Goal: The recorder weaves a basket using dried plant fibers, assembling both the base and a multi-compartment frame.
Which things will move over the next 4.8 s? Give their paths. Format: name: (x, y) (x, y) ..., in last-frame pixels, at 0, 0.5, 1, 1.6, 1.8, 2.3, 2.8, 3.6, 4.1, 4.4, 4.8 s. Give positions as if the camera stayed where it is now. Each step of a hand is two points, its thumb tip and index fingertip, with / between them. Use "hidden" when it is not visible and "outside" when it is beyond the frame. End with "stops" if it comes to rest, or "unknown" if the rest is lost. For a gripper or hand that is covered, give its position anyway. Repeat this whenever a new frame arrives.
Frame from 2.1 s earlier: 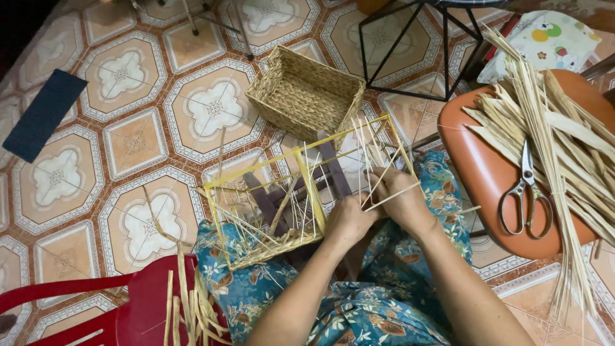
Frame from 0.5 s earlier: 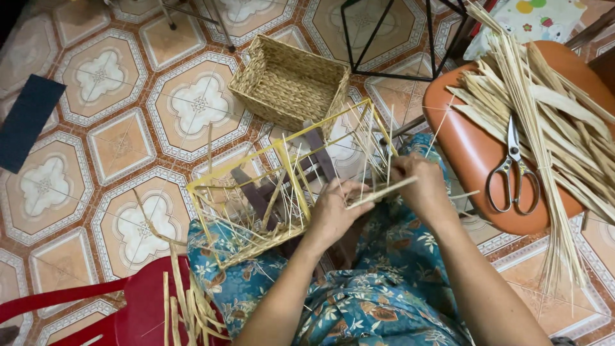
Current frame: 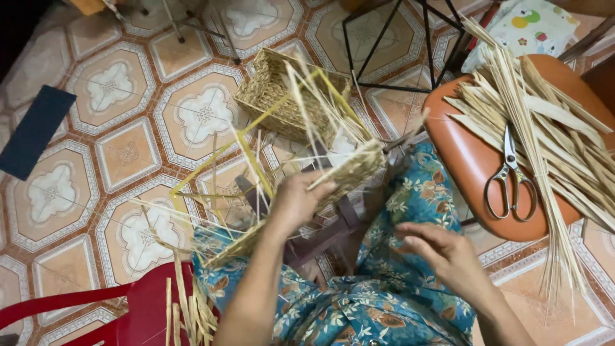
yellow wire basket frame with woven base and loose strands: (283, 171) (303, 153) (307, 171) (297, 199) (292, 204) (267, 218) (269, 209) (271, 207) (266, 204) (266, 202) (270, 201)
left hand: (333, 190)/(333, 181) (231, 217)/(226, 190) (266, 246)/(257, 230) (244, 305)/(229, 292) (235, 308)/(225, 296) (217, 279)/(223, 271) (223, 261)/(222, 264) (225, 243)/(229, 245) (281, 266)/(237, 213) (286, 236)/(258, 201) (248, 228)/(226, 198)
right hand: (413, 236)/(405, 222) (427, 154)/(379, 129) (409, 180)/(393, 184) (404, 210)/(387, 217) (401, 214)/(384, 219) (426, 240)/(414, 205) (289, 294)/(272, 237) (256, 277)/(258, 267) (229, 193)/(222, 191) (220, 171)/(212, 163) (342, 252)/(332, 195)

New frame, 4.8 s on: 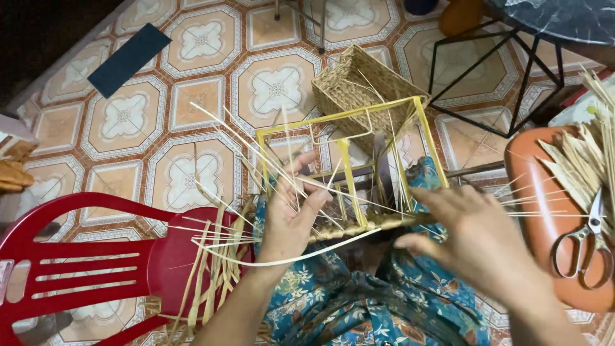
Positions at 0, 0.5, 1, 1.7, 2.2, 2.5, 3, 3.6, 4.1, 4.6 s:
yellow wire basket frame with woven base and loose strands: (354, 173) (356, 173) (351, 175) (344, 172) (346, 178) (349, 173) (357, 169) (355, 171) (360, 171) (369, 168)
left hand: (326, 192)/(312, 157) (311, 207)/(264, 159) (305, 180)/(323, 183) (310, 180)/(305, 173) (321, 186)/(307, 162) (376, 196)/(371, 150) (381, 147)/(373, 127) (204, 247)/(196, 229) (51, 329)/(31, 311) (287, 253)/(280, 243)
right hand: (407, 246)/(417, 187) (389, 204)/(385, 190) (480, 179)/(474, 173) (404, 114)/(395, 105) (372, 153)/(373, 157) (370, 122)/(368, 137) (378, 192)/(390, 151) (388, 190)/(386, 191) (424, 162)/(429, 130) (359, 231)/(353, 212)

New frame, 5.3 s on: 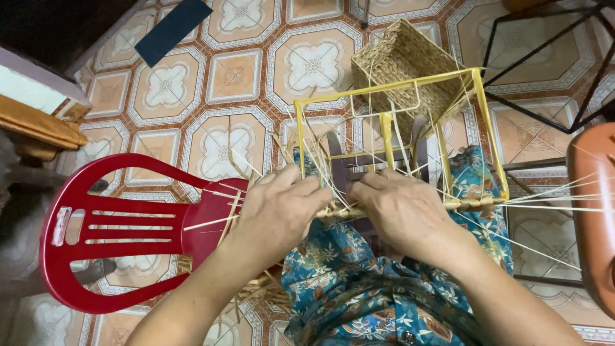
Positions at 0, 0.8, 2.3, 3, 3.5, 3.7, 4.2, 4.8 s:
yellow wire basket frame with woven base and loose strands: (399, 152) (398, 147) (382, 92) (418, 139) (411, 166) (413, 167) (412, 169) (416, 174)
left hand: (311, 206)/(322, 201) (333, 183)/(338, 181) (399, 1)/(388, 22) (302, 181)/(305, 168) (302, 212)/(289, 188) (293, 203)/(290, 186) (307, 201)/(317, 198) (316, 220)/(318, 202)
right hand: (370, 205)/(354, 190) (355, 195)/(355, 187) (487, 136)/(499, 127) (540, 188)/(511, 180) (507, 226)/(514, 212) (474, 274)/(467, 262) (319, 236)/(321, 189) (329, 181)/(329, 195)

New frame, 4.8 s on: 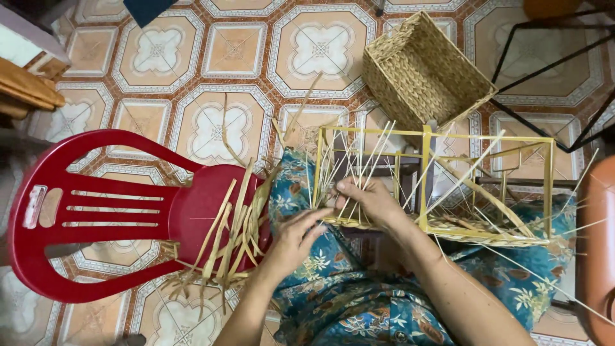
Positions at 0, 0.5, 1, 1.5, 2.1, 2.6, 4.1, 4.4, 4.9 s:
left hand: (327, 228)/(332, 209) (331, 189)/(333, 194) (346, 207)/(341, 204) (351, 182)/(349, 185) (377, 210)/(376, 211) (375, 196)/(374, 199) (376, 200)/(377, 198) (377, 204)/(378, 200) (380, 204)/(378, 222)
right hand: (341, 185)/(339, 199) (349, 184)/(346, 185) (347, 202)/(346, 188) (370, 165)/(360, 176) (375, 158)/(365, 163) (381, 184)/(381, 188) (395, 190)/(396, 194) (396, 188)/(396, 192) (425, 165)/(418, 156)

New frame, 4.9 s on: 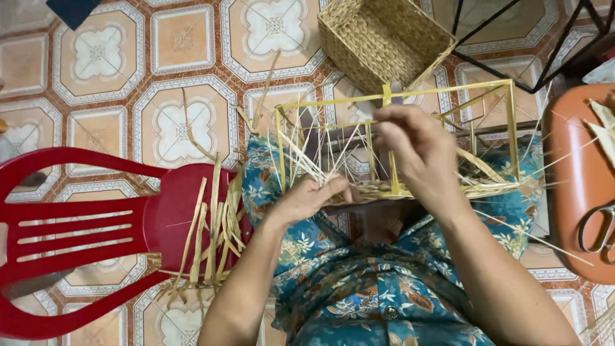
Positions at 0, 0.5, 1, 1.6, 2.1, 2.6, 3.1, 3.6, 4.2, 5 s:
yellow wire basket frame with woven base and loose strands: (397, 146) (398, 143) (398, 145) (402, 141) (398, 141) (400, 141) (388, 143) (377, 156) (388, 151) (386, 149)
left hand: (346, 183)/(348, 201) (346, 196)/(338, 183) (351, 207)/(343, 201) (357, 200)/(352, 184) (348, 174)/(345, 175) (363, 173)/(367, 181) (271, 168)/(253, 148) (405, 188)/(402, 186) (409, 162)/(414, 168) (447, 186)/(430, 172)
right hand: (375, 136)/(367, 128) (367, 196)/(349, 173) (375, 204)/(375, 197) (389, 200)/(404, 195) (388, 204)/(397, 199) (406, 253)/(407, 232) (423, 227)/(438, 190) (403, 159)/(418, 163) (462, 210)/(493, 173) (446, 99)/(441, 112)

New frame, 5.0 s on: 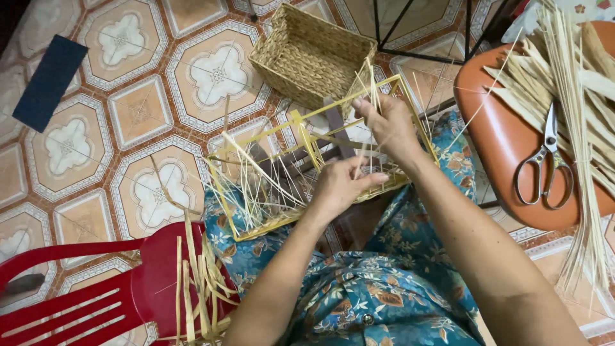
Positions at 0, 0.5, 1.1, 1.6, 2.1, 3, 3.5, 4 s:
yellow wire basket frame with woven base and loose strands: (322, 161) (320, 161) (323, 156) (314, 164) (315, 173) (319, 167) (317, 162) (313, 164)
left hand: (383, 179)/(369, 170) (375, 163)/(379, 164) (347, 162)/(354, 155) (391, 207)/(382, 172) (378, 154)/(381, 155) (361, 203)/(367, 179) (388, 170)/(396, 155) (394, 185)/(383, 170)
right hand: (355, 104)/(359, 115) (410, 190)/(410, 169) (409, 173)/(417, 168) (404, 146)/(402, 150) (390, 138)/(386, 145) (361, 153)/(357, 171) (407, 184)/(387, 174) (411, 182)/(402, 172)

